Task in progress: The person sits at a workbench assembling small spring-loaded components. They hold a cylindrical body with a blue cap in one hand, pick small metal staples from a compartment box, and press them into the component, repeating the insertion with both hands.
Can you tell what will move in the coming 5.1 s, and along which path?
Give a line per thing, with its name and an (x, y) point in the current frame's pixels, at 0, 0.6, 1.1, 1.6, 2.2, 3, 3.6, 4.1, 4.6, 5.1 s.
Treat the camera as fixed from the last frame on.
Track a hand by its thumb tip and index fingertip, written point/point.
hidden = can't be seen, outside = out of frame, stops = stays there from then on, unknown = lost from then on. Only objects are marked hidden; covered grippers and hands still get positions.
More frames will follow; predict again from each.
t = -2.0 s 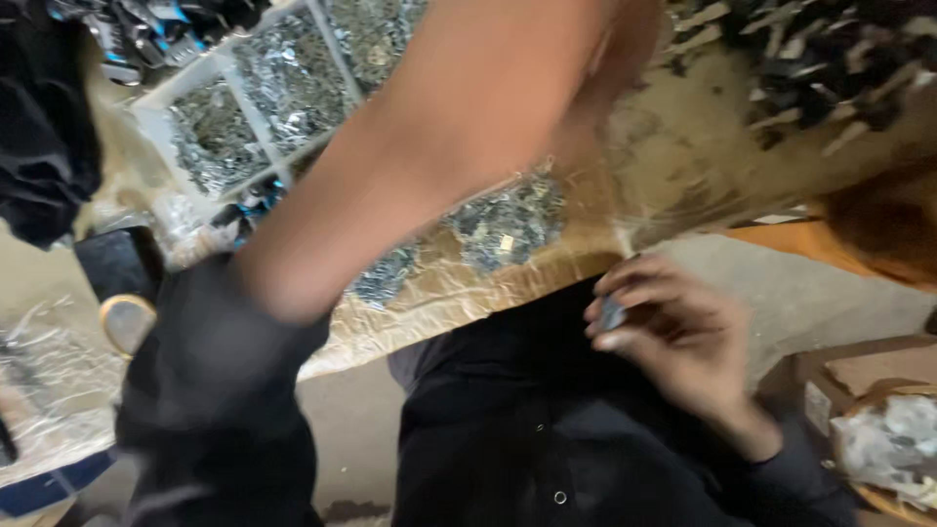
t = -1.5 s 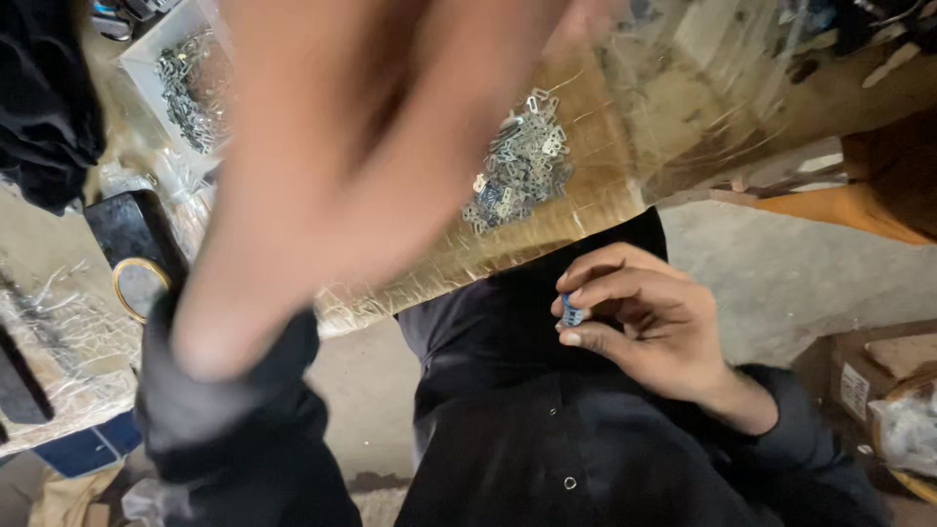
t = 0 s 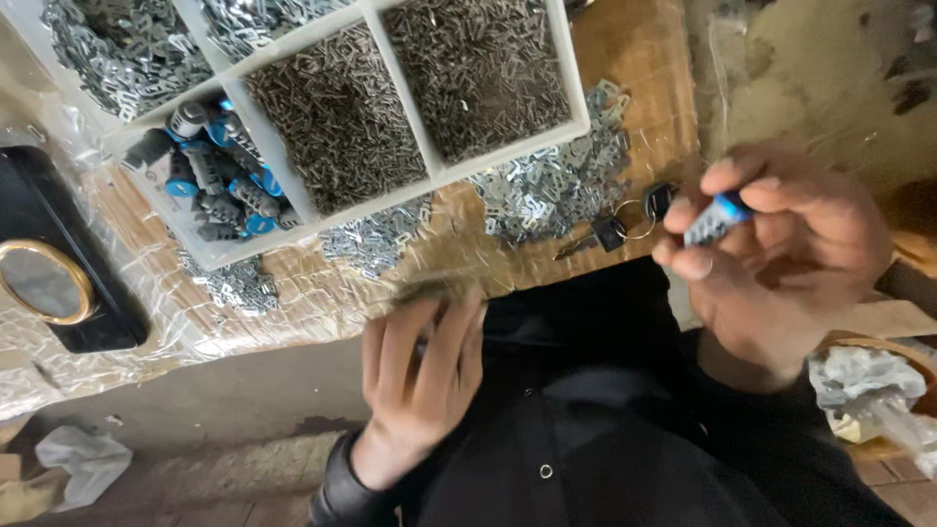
lock cylinder with blue cap: (716, 220) (538, 362) (533, 355) (512, 361) (550, 340) (570, 338) (536, 337) (510, 391) (560, 354) (476, 407)
left hand: (474, 303)/(476, 296) (491, 256)/(453, 197) (481, 300)/(451, 254) (440, 354)/(442, 334) (536, 347)/(533, 343) (477, 309)/(476, 301) (521, 342)/(505, 339) (504, 387)/(490, 360) (407, 328)/(408, 310) (371, 285)/(300, 246)
right hand: (688, 256)/(751, 196) (552, 388)/(551, 350) (545, 382)/(540, 341) (519, 382)/(514, 340) (557, 366)/(553, 317) (570, 369)/(571, 319) (543, 366)/(539, 318) (519, 409)/(504, 366) (567, 387)/(559, 326) (484, 428)/(463, 378)

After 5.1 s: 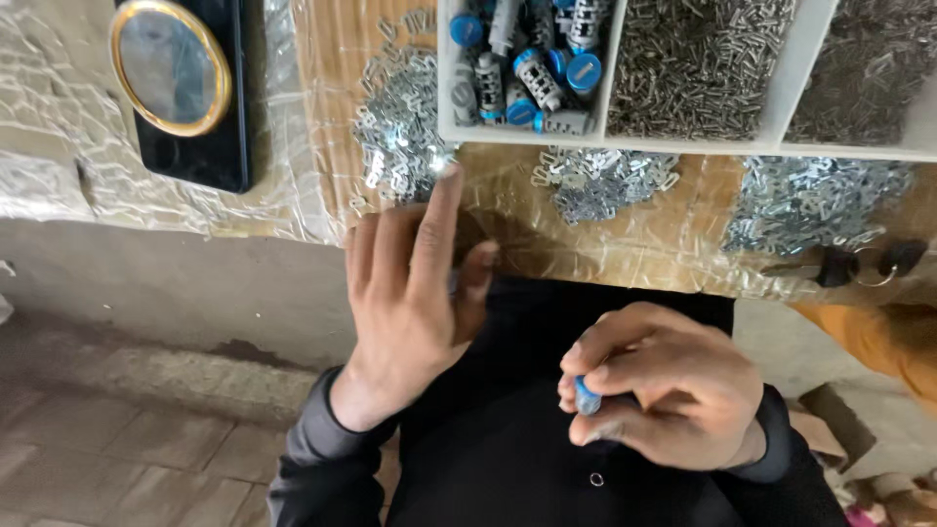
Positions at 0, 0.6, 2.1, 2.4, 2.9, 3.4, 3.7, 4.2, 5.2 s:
lock cylinder with blue cap: (587, 395) (615, 377) (597, 326) (573, 338) (649, 346) (641, 349) (626, 355) (689, 377) (600, 339)
left hand: (502, 231)/(463, 159) (492, 243)/(477, 186) (584, 351)/(595, 338) (529, 314)/(520, 279) (567, 338)/(576, 343) (626, 364)/(639, 358) (627, 372)/(642, 368) (620, 294)/(629, 290) (589, 364)/(596, 352)
right hand: (581, 419)/(589, 361) (601, 388)/(623, 340) (594, 353)/(604, 304) (572, 374)/(571, 319) (645, 380)/(663, 319) (647, 375)/(655, 326) (625, 383)/(634, 339) (674, 406)/(700, 357) (601, 376)/(607, 317)

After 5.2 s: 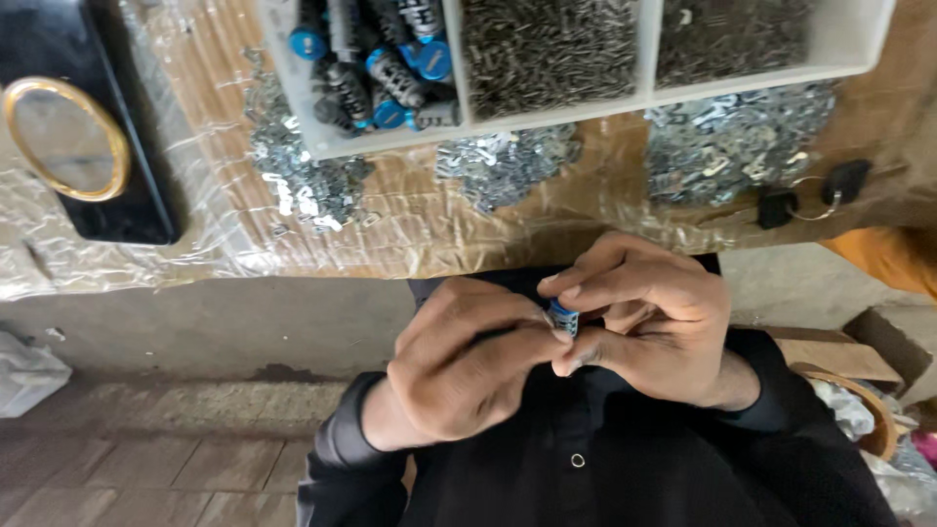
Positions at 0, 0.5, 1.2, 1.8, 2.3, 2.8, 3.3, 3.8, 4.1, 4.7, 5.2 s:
lock cylinder with blue cap: (564, 318) (582, 324) (569, 322) (627, 389) (744, 285) (613, 411) hidden hidden hidden hidden hidden
lock cylinder with blue cap: hidden hidden hidden hidden hidden hidden hidden outside outside (621, 26) outside
black-headed keys on ring: (810, 198) (810, 198) (810, 198) (810, 198) (623, 338) (553, 422) hidden hidden hidden hidden hidden
left hand: (549, 346)/(549, 335) (461, 283)/(420, 251) (562, 340)/(562, 334) (617, 410)/(639, 335) (652, 317)/(598, 284) (521, 405)/(538, 404) (294, 7)/outside (512, 36)/(495, 13) (572, 26)/outside (575, 46)/(550, 12) (576, 55)/(553, 40)
right hand: (571, 355)/(567, 294) (587, 360)/(578, 293) (571, 348)/(575, 294) (650, 430)/(630, 361) (737, 292)/(742, 272) (579, 386)/(558, 346) (614, 66)/outside outside outside (632, 47)/outside (607, 53)/(628, 10)

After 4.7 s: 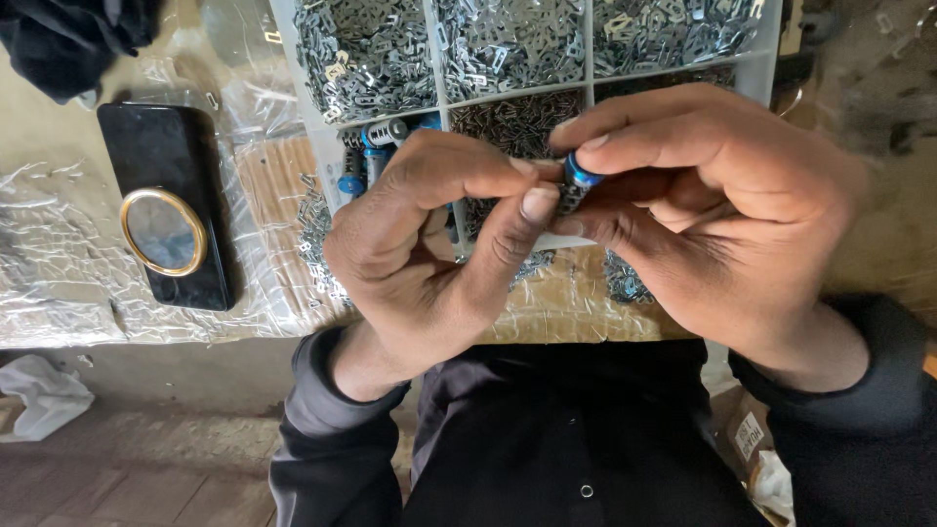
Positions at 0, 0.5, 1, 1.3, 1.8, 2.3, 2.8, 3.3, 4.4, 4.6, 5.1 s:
lock cylinder with blue cap: (575, 181) (583, 164) (590, 146) (577, 171) (575, 185) (599, 131) (581, 177) (580, 180) (582, 166) (583, 177) (517, 289)
left hand: (539, 200)/(519, 179) (541, 202)/(522, 196) (528, 153)/(523, 140) (536, 194)/(500, 184) (528, 200)/(474, 194) (544, 152)/(538, 141) (533, 193)/(492, 196) (542, 192)/(493, 196) (518, 187)/(483, 168) (518, 204)/(484, 189) (514, 220)/(473, 185)
right hand: (585, 194)/(598, 147) (568, 194)/(576, 177) (584, 168)/(606, 102) (586, 173)/(600, 126) (572, 198)/(578, 140) (589, 167)/(618, 77) (581, 196)/(613, 139) (572, 204)/(608, 140) (586, 183)/(618, 126) (584, 196)/(618, 137) (524, 260)/(531, 244)

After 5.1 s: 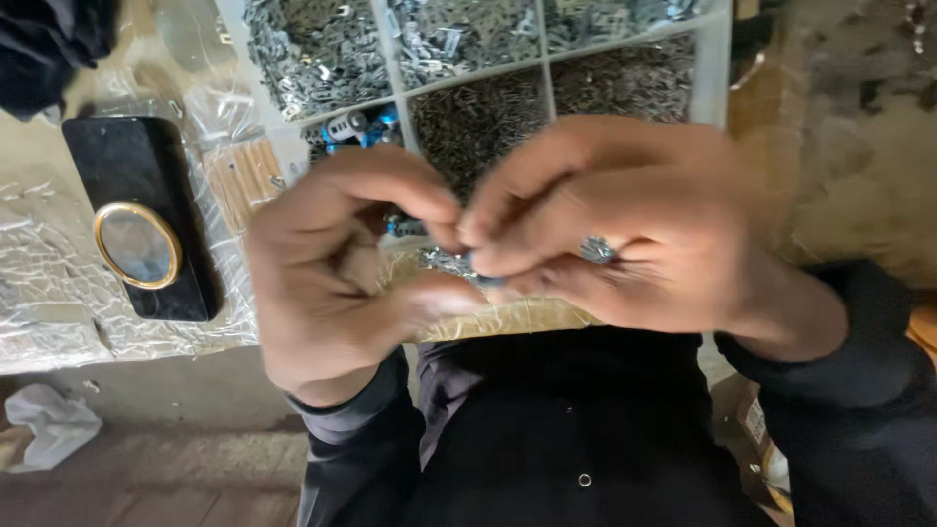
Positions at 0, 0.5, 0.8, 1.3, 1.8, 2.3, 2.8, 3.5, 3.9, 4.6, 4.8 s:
lock cylinder with blue cap: (489, 277) (766, 332) (691, 361) (685, 351) (821, 255) (757, 349) (611, 413) (587, 374) (585, 372) (567, 376) (558, 372)
black-headed keys on ring: hidden hidden hidden hidden (754, 280) (711, 279) stops
left hand: (480, 205)/(435, 172) (727, 76)/(746, 62) (606, 129)/(627, 113) (514, 392)/(553, 371) (654, 309)/(683, 293) (567, 309)/(561, 265) (557, 323)/(566, 286) (441, 357)/(456, 345) (562, 369)/(568, 367) (477, 361)/(470, 364) (534, 380)/(528, 379)
right hand: (496, 247)/(499, 229) (746, 360)/(799, 330) (677, 379)/(708, 349) (674, 364)/(707, 336) (786, 283)/(885, 242) (736, 371)/(797, 323) (609, 434)/(623, 399) (585, 403)/(590, 350) (584, 400)/(587, 348) (568, 403)/(568, 347) (568, 397)/(568, 348)

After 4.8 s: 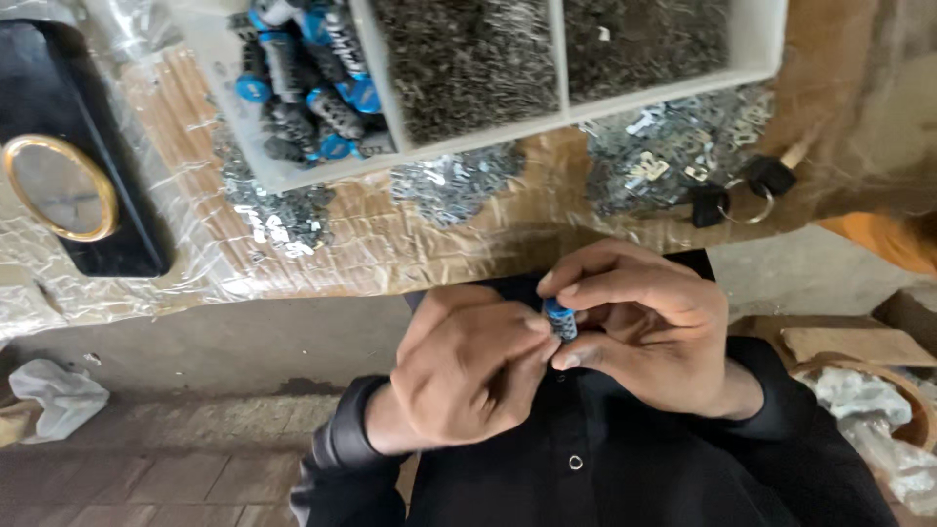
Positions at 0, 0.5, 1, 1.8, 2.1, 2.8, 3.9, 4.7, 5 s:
lock cylinder with blue cap: (561, 319) (501, 383) (505, 334) (505, 332) (501, 319) (514, 346) (534, 360) (595, 324) (561, 324)
left hand: (534, 329)/(528, 326) (501, 376)/(482, 343) (489, 347)/(474, 333) (455, 367)/(428, 355) (444, 310)/(429, 301) (499, 354)/(476, 343) (429, 286)/(366, 231) (588, 341)/(597, 329) (549, 328)/(552, 330)
right hand: (571, 346)/(571, 291) (522, 397)/(498, 349) (519, 362)/(506, 305) (523, 360)/(504, 294) (514, 351)/(499, 288) (527, 370)/(506, 317) (550, 391)/(536, 332) (602, 352)/(598, 298) (573, 349)/(563, 299)

